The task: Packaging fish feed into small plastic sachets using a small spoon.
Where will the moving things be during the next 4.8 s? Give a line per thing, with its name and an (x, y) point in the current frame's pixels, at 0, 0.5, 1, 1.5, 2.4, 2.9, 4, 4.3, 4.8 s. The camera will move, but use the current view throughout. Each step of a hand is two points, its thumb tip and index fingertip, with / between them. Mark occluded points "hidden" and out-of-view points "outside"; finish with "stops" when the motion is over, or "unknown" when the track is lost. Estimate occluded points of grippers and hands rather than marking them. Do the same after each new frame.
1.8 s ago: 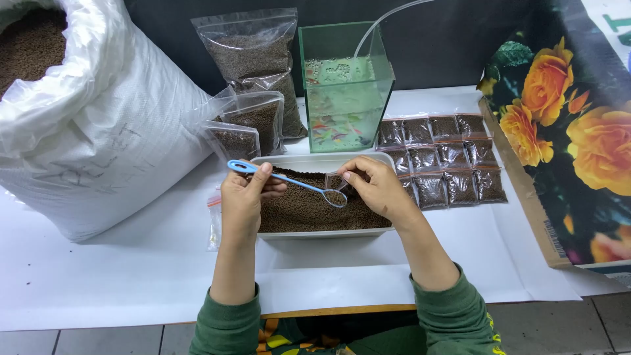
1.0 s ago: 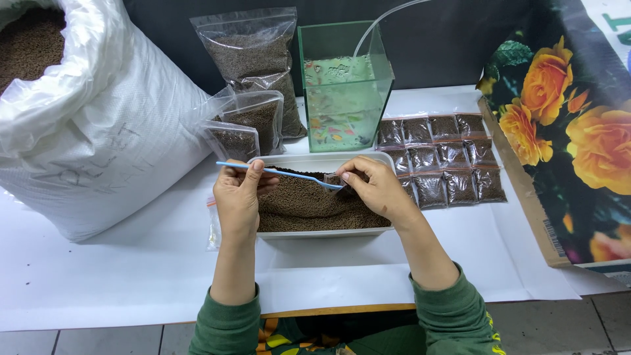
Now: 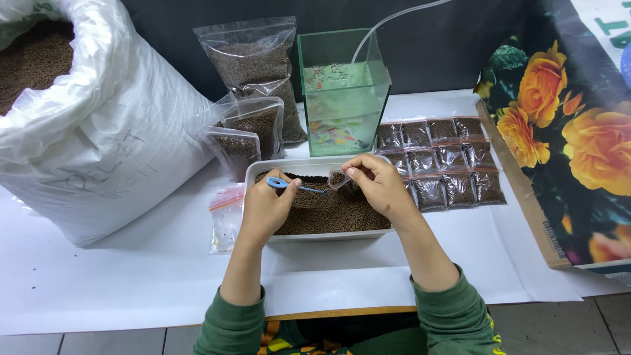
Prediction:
small blue plastic spoon: (300, 187) (304, 191) (303, 192) (305, 196) (287, 186) (284, 178) (254, 176) (283, 178) (301, 189)
left hand: (296, 183)/(291, 189) (302, 185)/(299, 190) (301, 185)/(300, 192) (303, 186)/(304, 193) (265, 170)/(269, 180) (264, 168)/(266, 176) (219, 169)/(233, 175) (271, 169)/(272, 175) (299, 183)/(300, 188)
right hand: (348, 168)/(342, 166) (346, 167)/(340, 165) (346, 171)/(340, 168) (345, 170)/(339, 168) (346, 171)/(340, 169) (345, 173)/(336, 173) (358, 161)/(352, 156) (353, 164)/(347, 160) (350, 167)/(344, 165)

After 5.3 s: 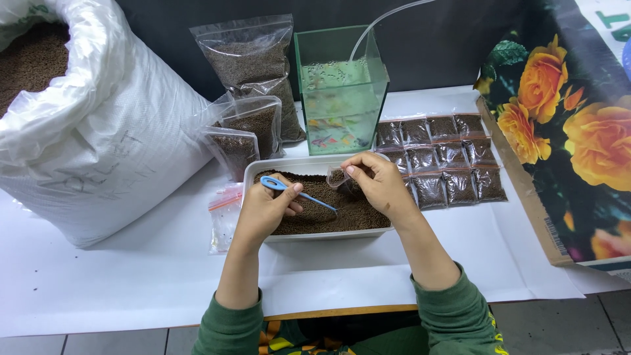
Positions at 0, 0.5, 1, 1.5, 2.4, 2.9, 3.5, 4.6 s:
small blue plastic spoon: (303, 195) (298, 190) (286, 181) (281, 178) (264, 187) (258, 187) (292, 197) (309, 199)
small clear zip sachet of feed: (340, 180) (338, 182) (337, 183) (335, 185) (320, 197) (311, 199) (327, 184) (326, 190)
left hand: (300, 185)/(298, 194) (281, 175)/(280, 184) (263, 167)/(265, 178) (260, 168)/(261, 179) (232, 167)/(245, 180) (222, 167)/(236, 180) (291, 174)/(302, 172) (316, 193)/(319, 192)
right hand: (346, 166)/(342, 165) (345, 168)/(339, 167) (343, 173)/(336, 172) (342, 174)/(336, 172) (338, 192)/(327, 191) (329, 204)/(319, 201) (336, 184)/(335, 171) (334, 189)/(328, 189)

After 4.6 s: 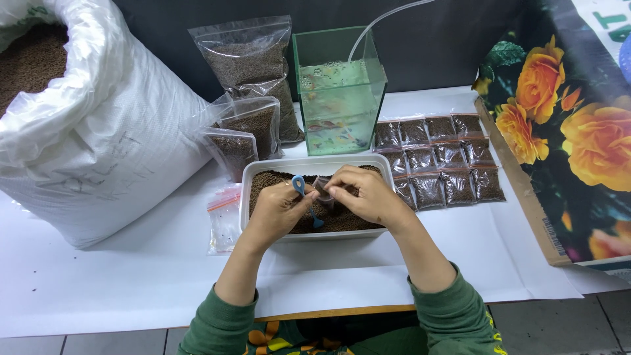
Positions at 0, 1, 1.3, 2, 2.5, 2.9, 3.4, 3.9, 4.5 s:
small blue plastic spoon: (308, 200) (304, 196) (303, 197) (295, 190) (298, 190) (302, 195) (300, 190) (290, 178) (276, 182)
small clear zip sachet of feed: (324, 190) (340, 185) (338, 188) (337, 187) (337, 188) (343, 181) stops
left hand: (314, 194)/(317, 193) (291, 177)/(292, 179) (300, 186)/(294, 177) (281, 179)/(281, 172) (288, 187)/(284, 179) (292, 194)/(288, 187) (282, 187)/(276, 180) (266, 177)/(259, 173) (250, 175)/(242, 174)
right hand: (332, 189)/(326, 190) (351, 172)/(345, 170) (349, 175)/(342, 172) (348, 176)/(341, 173) (347, 176)/(342, 173) (355, 171)/(348, 167) stops

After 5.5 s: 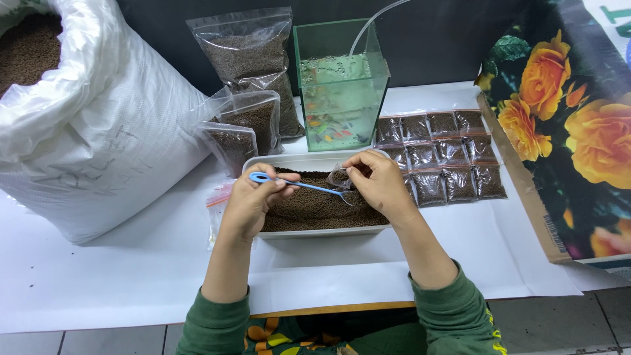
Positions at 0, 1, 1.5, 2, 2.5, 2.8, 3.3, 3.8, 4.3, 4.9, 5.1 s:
small blue plastic spoon: (303, 185) (298, 167) (284, 184) (301, 194) (303, 188) (289, 176) (296, 157) (278, 166) (285, 186) (277, 183) (289, 187)
left hand: (283, 182)/(274, 176) (291, 168)/(294, 164) (269, 177)/(264, 172) (294, 190)/(290, 184) (279, 180)/(270, 174) (257, 173)/(249, 169) (286, 155)/(281, 148) (266, 162)/(266, 156) (274, 180)/(268, 173) (261, 178)/(254, 172) (278, 184)/(275, 176)

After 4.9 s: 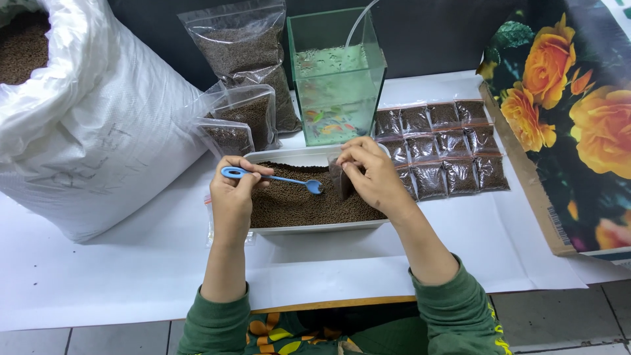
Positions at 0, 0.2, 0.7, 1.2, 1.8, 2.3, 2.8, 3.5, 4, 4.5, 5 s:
small blue plastic spoon: (273, 178) (286, 183) (290, 181) (297, 183) (280, 143) (285, 143) (286, 182) (290, 186) (300, 194) (301, 192) (262, 162)
left hand: (256, 174)/(250, 169) (274, 180)/(271, 172) (281, 175)/(277, 169) (275, 175)/(268, 170) (259, 133)/(247, 125) (275, 137)/(269, 128) (277, 174)/(274, 169) (283, 179)/(278, 174) (296, 192)/(291, 186) (289, 184)/(285, 180) (240, 158)/(235, 154)

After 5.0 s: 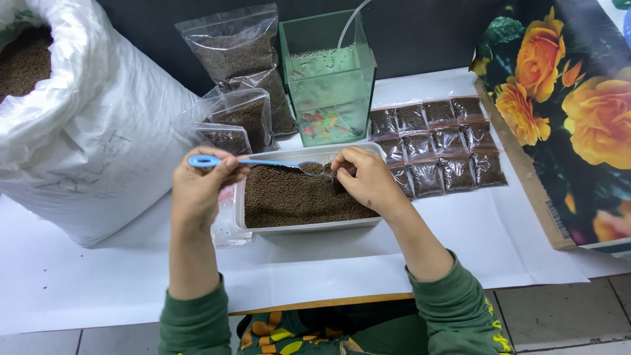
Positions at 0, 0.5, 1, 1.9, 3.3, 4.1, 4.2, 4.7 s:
small blue plastic spoon: (256, 163) (295, 148) (265, 171) (291, 191) (249, 184) (285, 187) (282, 185) (283, 182)
left hand: (235, 159)/(230, 155) (288, 146)/(287, 139) (247, 160)/(240, 158) (287, 187)/(283, 182) (248, 176)/(243, 177) (282, 176)/(277, 177) (276, 174)/(273, 175) (265, 168)/(260, 169)

